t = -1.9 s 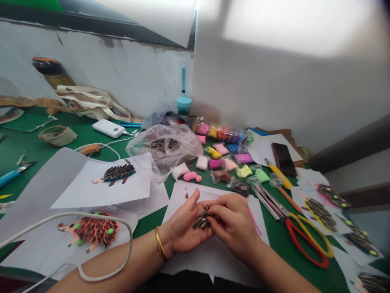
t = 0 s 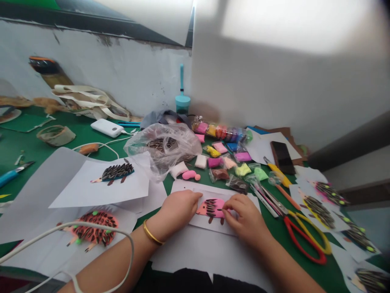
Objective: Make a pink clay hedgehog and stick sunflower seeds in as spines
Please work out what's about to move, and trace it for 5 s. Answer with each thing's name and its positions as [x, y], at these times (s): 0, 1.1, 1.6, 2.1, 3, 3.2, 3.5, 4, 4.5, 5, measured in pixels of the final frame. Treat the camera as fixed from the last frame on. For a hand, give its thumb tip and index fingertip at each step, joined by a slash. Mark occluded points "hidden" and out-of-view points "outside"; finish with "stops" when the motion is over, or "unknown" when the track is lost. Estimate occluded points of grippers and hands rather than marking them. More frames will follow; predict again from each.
handful of sunflower seeds: hidden hidden hidden hidden [203, 221] [204, 228] [206, 231] hidden hidden hidden
single sunflower seed: hidden hidden hidden hidden hidden hidden [206, 222] [225, 204] [220, 210] [218, 211]
left hand: [196, 201]/[202, 196] [196, 202]/[199, 201] [195, 202]/[199, 201] [195, 201]/[200, 198] [202, 189]/[221, 208] [202, 191]/[223, 208] [204, 192]/[226, 211] [200, 189]/[202, 193] [192, 199]/[196, 201] [192, 199]/[197, 200]
right hand: [226, 209]/[224, 214] [222, 207]/[222, 212] [221, 206]/[221, 211] [221, 206]/[221, 209] [219, 225]/[212, 215] [214, 221]/[206, 214] [216, 220]/[208, 218] [230, 205]/[227, 206] [222, 209]/[221, 212] [221, 209]/[221, 213]

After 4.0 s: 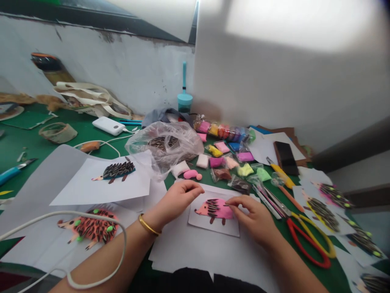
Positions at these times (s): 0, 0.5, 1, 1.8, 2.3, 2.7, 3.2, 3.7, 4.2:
handful of sunflower seeds: hidden hidden hidden hidden hidden hidden hidden [195, 199] [197, 206]
single sunflower seed: [226, 204] [221, 211] [219, 211] [218, 211] [218, 211] hidden hidden hidden hidden
left hand: [201, 189]/[203, 193] [192, 199]/[197, 201] [193, 199]/[198, 199] [193, 198]/[198, 199] [193, 199]/[198, 199] [192, 199]/[196, 200] [193, 195]/[200, 192] [189, 180]/[201, 178] [189, 181]/[208, 186]
right hand: [232, 206]/[228, 207] [224, 209]/[222, 213] [223, 209]/[222, 214] [222, 209]/[222, 213] [221, 210]/[221, 213] [235, 202]/[229, 201] [239, 202]/[228, 194] [225, 213]/[216, 205] [208, 207]/[202, 206]

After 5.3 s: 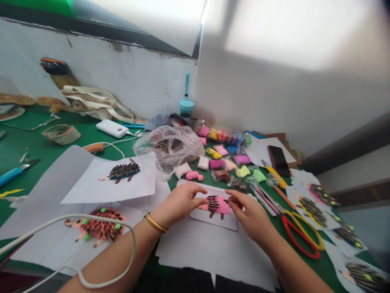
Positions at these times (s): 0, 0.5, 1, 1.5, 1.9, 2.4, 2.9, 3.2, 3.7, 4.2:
single sunflower seed: [226, 201] [222, 211] [220, 213] [219, 213] [219, 212] [218, 211] hidden hidden hidden hidden
left hand: [207, 199]/[207, 195] [201, 216]/[199, 202] [202, 218]/[198, 205] [202, 218]/[198, 205] [202, 218]/[198, 205] [202, 218]/[198, 205] [203, 219]/[199, 205] [203, 218]/[199, 204] [204, 220]/[199, 205] [203, 219]/[205, 205]
right hand: [231, 201]/[224, 195] [229, 211]/[226, 215] [226, 211]/[223, 212] [224, 211]/[222, 212] [223, 209]/[221, 212] [223, 210]/[221, 211] [233, 206]/[227, 202] [223, 204]/[219, 202] [220, 199]/[217, 200] [218, 199]/[216, 201]

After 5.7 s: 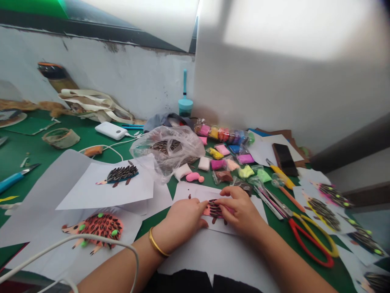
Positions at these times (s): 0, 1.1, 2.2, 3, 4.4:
left hand: [206, 224]/[207, 205] [207, 224]/[208, 204] [209, 226]/[208, 210] [210, 223]/[210, 209] [193, 182]/[219, 193]
right hand: [223, 205]/[214, 203] [223, 206]/[213, 202] [226, 206]/[218, 206] [227, 205]/[218, 205] [217, 212]/[211, 213]

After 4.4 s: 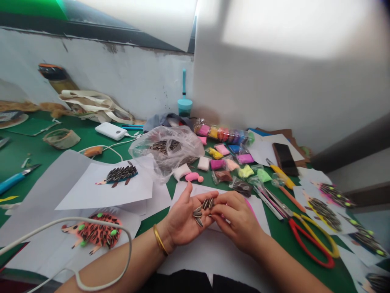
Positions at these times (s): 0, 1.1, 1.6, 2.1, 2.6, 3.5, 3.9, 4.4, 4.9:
handful of sunflower seeds: [202, 210] hidden hidden hidden hidden hidden [190, 200] [202, 207] [197, 201]
single sunflower seed: [209, 214] [224, 199] [222, 199] [221, 199] [221, 199] [220, 199] hidden hidden hidden
single sunflower seed: hidden hidden hidden hidden hidden hidden hidden [206, 210] [220, 198]
left hand: [192, 182]/[218, 193] [199, 195]/[202, 193] [197, 199]/[199, 200] [198, 199]/[198, 200] [197, 199]/[198, 200] [197, 197]/[201, 194] [192, 179]/[203, 185] [190, 180]/[216, 189] [186, 176]/[208, 183]
right hand: [216, 212]/[210, 213] [230, 199]/[228, 203] [227, 197]/[226, 200] [225, 196]/[224, 199] [223, 196]/[223, 200] [227, 195]/[223, 196] [231, 193]/[225, 190] [217, 210]/[210, 206] [228, 201]/[222, 201]

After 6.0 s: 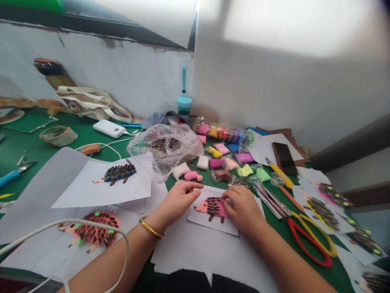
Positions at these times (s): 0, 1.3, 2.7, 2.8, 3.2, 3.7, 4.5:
single sunflower seed: hidden hidden hidden hidden [199, 218] [228, 197] [222, 203]
left hand: [202, 191]/[203, 188] [200, 218]/[200, 198] [186, 177]/[214, 189] [186, 178]/[216, 191] [186, 179]/[218, 193] [194, 176]/[198, 183] [203, 222]/[202, 199]
right hand: [226, 199]/[224, 202] [223, 199]/[223, 202] [218, 211]/[211, 208] [211, 216]/[207, 212] [206, 221]/[200, 217] [233, 195]/[232, 199] [226, 202]/[226, 206]

